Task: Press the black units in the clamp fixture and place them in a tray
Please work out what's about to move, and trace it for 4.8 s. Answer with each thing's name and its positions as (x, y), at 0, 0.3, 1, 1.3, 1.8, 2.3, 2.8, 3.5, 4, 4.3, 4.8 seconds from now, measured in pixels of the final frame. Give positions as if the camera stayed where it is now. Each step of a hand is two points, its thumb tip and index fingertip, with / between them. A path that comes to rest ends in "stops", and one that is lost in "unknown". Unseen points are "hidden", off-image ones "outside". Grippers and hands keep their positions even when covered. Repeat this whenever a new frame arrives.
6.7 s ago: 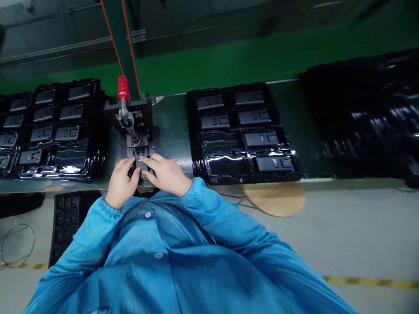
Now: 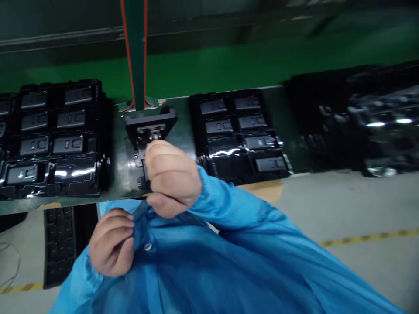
black rectangular unit: hidden hidden hidden (150, 172) (149, 167) (154, 188) (163, 196) (241, 147) (225, 145) (221, 146) (221, 146)
right hand: (139, 205)/(149, 194) (120, 191)/(129, 179) (126, 204)/(128, 191) (141, 102)/(129, 103) (181, 160)/(178, 159) (165, 182)/(163, 177) (171, 187)/(172, 181) (247, 143)/(256, 149) (234, 146)/(238, 147) (231, 158)/(234, 152) (214, 174)/(213, 172)

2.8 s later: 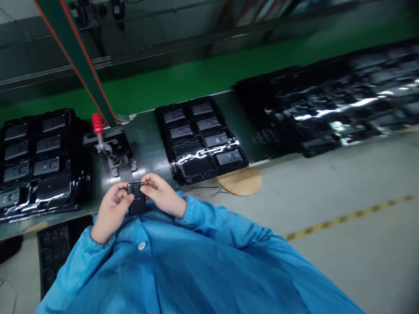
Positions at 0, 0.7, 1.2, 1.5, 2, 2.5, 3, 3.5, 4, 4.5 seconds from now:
black rectangular unit: (136, 198) (199, 147) (189, 146) stops
black rectangular unit: (46, 166) (46, 166) (46, 166) (46, 166) (46, 166) (46, 166) (53, 164) (53, 163) (52, 178) (112, 202)
left hand: (134, 193)/(129, 184) (150, 196)/(148, 189) (147, 203)/(145, 198) (143, 215)/(143, 210) (82, 234)/(87, 229) (40, 178)/(40, 164) (49, 173)/(52, 155) (52, 172)/(53, 155) (53, 187)/(49, 170) (113, 209)/(108, 198)
right hand: (139, 188)/(142, 184) (202, 143)/(212, 147) (196, 147)/(200, 147) (194, 157)/(198, 151) (175, 172)/(175, 171) (142, 213)/(145, 219) (146, 229)/(148, 235) (132, 235)/(132, 242) (109, 244)/(104, 244) (119, 223)/(109, 209)

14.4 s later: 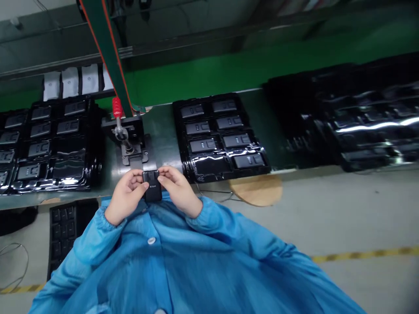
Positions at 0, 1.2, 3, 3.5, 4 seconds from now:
black rectangular unit: (152, 185) (209, 163) (213, 165) stops
black rectangular unit: (28, 172) hidden (26, 173) (26, 171) (17, 169)
left hand: (148, 183)/(144, 173) (176, 205)/(175, 199) (33, 176)/(43, 161) (34, 175)/(42, 161) (35, 175)/(34, 159)
right hand: (157, 177)/(157, 173) (223, 163)/(228, 164) (160, 209)/(160, 211) (158, 204)/(159, 208) (147, 209)/(145, 207)

